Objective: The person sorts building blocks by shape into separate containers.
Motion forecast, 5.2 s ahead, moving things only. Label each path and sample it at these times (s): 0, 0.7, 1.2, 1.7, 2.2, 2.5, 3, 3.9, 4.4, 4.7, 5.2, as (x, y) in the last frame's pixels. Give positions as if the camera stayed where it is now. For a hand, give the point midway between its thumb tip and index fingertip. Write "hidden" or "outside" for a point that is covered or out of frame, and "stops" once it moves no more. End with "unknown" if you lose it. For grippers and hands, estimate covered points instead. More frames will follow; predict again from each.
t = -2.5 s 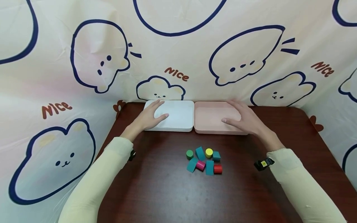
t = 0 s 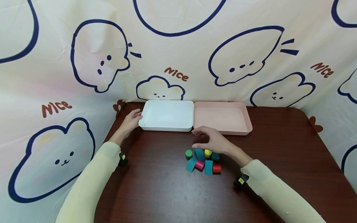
green cylinder block: (189, 154) (189, 154) (189, 154) (188, 154) (188, 153) (188, 153) (188, 153) (187, 153) (188, 153) (187, 150) (187, 141)
right hand: (189, 140) (184, 145) (183, 148) (184, 151) (184, 153) (184, 153) (184, 153) (184, 153) (183, 153) (183, 151) (183, 141)

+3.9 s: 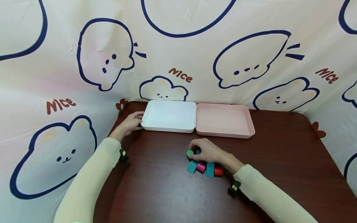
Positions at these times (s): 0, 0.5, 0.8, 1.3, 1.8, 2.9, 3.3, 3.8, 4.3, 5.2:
green cylinder block: (190, 154) (190, 154) (190, 152) (190, 142) (190, 132) (192, 120) (192, 117) stops
right hand: (186, 154) (185, 154) (185, 152) (186, 143) (186, 133) (187, 120) (188, 116) stops

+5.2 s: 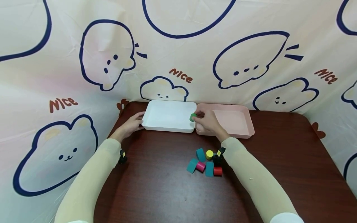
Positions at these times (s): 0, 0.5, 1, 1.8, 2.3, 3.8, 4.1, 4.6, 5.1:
green cylinder block: (193, 117) (193, 117) (193, 117) (185, 124) stops
right hand: (189, 117) (189, 117) (189, 117) (190, 117) (191, 118) (192, 133) (195, 137) (198, 142) (200, 146)

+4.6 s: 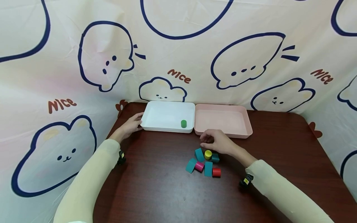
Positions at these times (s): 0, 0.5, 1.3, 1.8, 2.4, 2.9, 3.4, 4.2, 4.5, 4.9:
right hand: (197, 142) (199, 146) (200, 148) (200, 149) (201, 151) stops

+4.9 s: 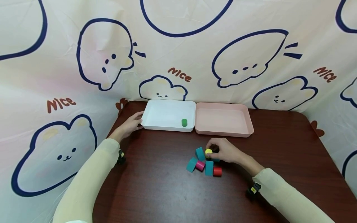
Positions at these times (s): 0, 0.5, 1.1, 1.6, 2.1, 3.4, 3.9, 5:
yellow cylinder block: (209, 152) (208, 152) (206, 148) (203, 141) (200, 135) (198, 126) (197, 124) (192, 122)
right hand: (203, 153) (202, 153) (200, 149) (197, 142) (194, 136) (192, 127) (191, 125) (187, 121)

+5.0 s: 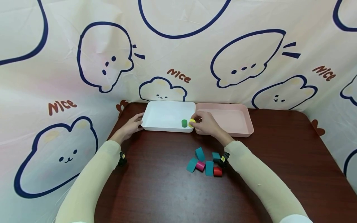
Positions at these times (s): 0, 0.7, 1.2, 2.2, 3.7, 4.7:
right hand: (187, 122) (187, 122) (187, 123) (188, 124) (197, 146) (197, 159)

